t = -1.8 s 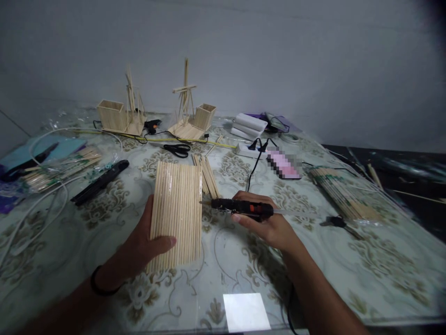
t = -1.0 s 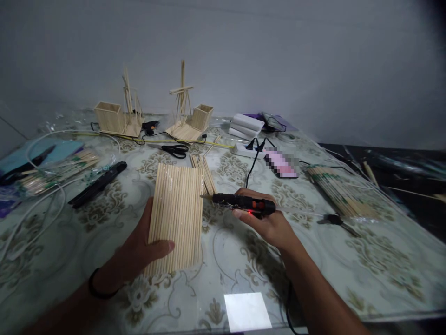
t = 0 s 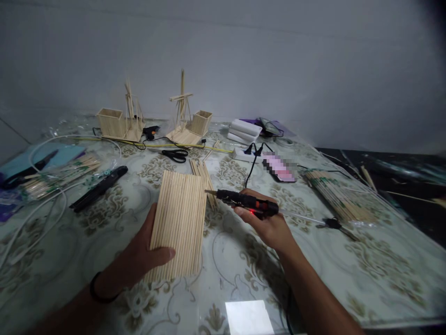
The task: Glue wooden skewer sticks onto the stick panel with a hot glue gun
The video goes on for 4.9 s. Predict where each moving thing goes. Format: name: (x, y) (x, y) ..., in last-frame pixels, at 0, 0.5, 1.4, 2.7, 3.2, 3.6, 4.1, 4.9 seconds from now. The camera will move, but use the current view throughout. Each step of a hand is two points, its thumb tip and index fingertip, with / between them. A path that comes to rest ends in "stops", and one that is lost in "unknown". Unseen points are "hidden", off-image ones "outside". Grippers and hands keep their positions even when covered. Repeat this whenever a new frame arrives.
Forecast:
black hot glue gun: (248, 202) (251, 201) (252, 200) (248, 207) (245, 213) (245, 212) (251, 206) (255, 199)
left hand: (178, 246)/(175, 205) (178, 249)/(172, 202) (178, 252)/(174, 202) (175, 254)/(175, 206) (174, 246)/(169, 200) (172, 247)/(170, 200) (173, 256)/(175, 205) (176, 256)/(174, 205)
right hand: (232, 205)/(243, 214) (234, 203)/(241, 210) (235, 203)/(241, 210) (235, 214)/(238, 219) (233, 223)/(238, 227) (234, 221)/(238, 226) (237, 213)/(240, 217) (239, 204)/(241, 211)

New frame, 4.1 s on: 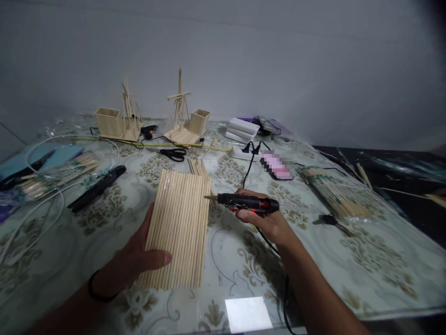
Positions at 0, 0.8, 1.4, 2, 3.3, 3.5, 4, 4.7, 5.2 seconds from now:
wooden stick panel: (178, 228) (180, 230) (178, 228) (176, 225) (169, 214) (169, 215) (174, 221) stops
black hot glue gun: (248, 203) (253, 197) (247, 200) (242, 208) (233, 223) (233, 221) (232, 213) (232, 216) (230, 218)
left hand: (172, 254)/(174, 203) (174, 253)/(173, 203) (175, 252)/(174, 203) (173, 243)/(169, 201) (170, 231)/(161, 196) (170, 234)/(163, 197) (175, 240)/(168, 198) stops
right hand: (235, 210)/(238, 214) (237, 201)/(239, 208) (233, 206)/(236, 212) (230, 215)/(237, 221) (229, 237)/(237, 237) (228, 235)/(233, 236) (224, 224)/(231, 229) (223, 226)/(229, 230) (219, 226)/(226, 230)

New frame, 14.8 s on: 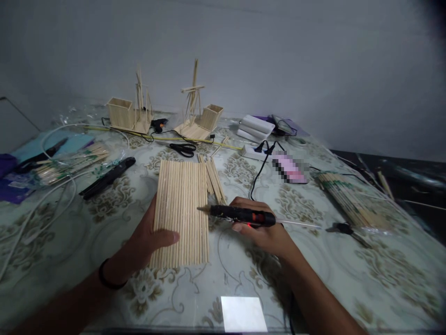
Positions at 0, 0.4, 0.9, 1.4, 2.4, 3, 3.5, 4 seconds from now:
black hot glue gun: (242, 215) (242, 216) (242, 215) (242, 216) (244, 217) (243, 213) (256, 201) (246, 212)
left hand: (182, 231)/(175, 193) (182, 229)/(175, 193) (183, 231)/(175, 194) (182, 230)/(175, 193) (182, 233)/(180, 194) (185, 237)/(183, 197) (184, 226)/(185, 200) (183, 219)/(181, 195)
right hand: (228, 226)/(234, 229) (226, 225)/(230, 228) (227, 224)/(233, 228) (228, 225)/(234, 230) (233, 227)/(241, 232) (230, 220)/(238, 226) (240, 205)/(239, 212) (235, 220)/(237, 226)

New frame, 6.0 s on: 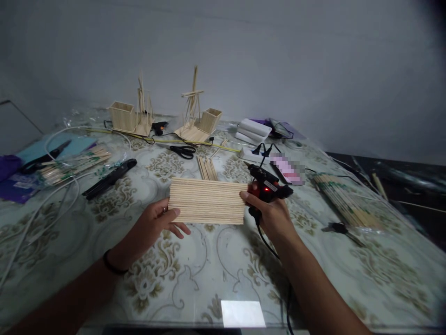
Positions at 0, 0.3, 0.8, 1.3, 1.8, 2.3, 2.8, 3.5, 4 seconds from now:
wooden stick panel: (207, 202) (207, 200) (207, 199) (207, 199) (205, 197) (216, 191) (209, 199) (206, 195) (203, 203)
black hot glue gun: (267, 184) (268, 185) (269, 185) (270, 185) (270, 185) (286, 183) (278, 185) (277, 186) (267, 187)
left hand: (185, 208)/(189, 207) (185, 204)/(184, 206) (174, 197)/(163, 199) (167, 199)/(166, 202) (166, 195)/(164, 200) (154, 183)/(149, 192) (170, 198)/(167, 213) (162, 193)/(159, 207) (156, 185)/(147, 200)
right hand: (240, 191)/(251, 191) (241, 191)/(250, 191) (240, 192)/(248, 193) (240, 193)/(248, 193) (240, 192)/(250, 193) (251, 191)/(267, 189) (245, 193)/(261, 192) (244, 194)/(259, 193) (237, 193)/(249, 194)

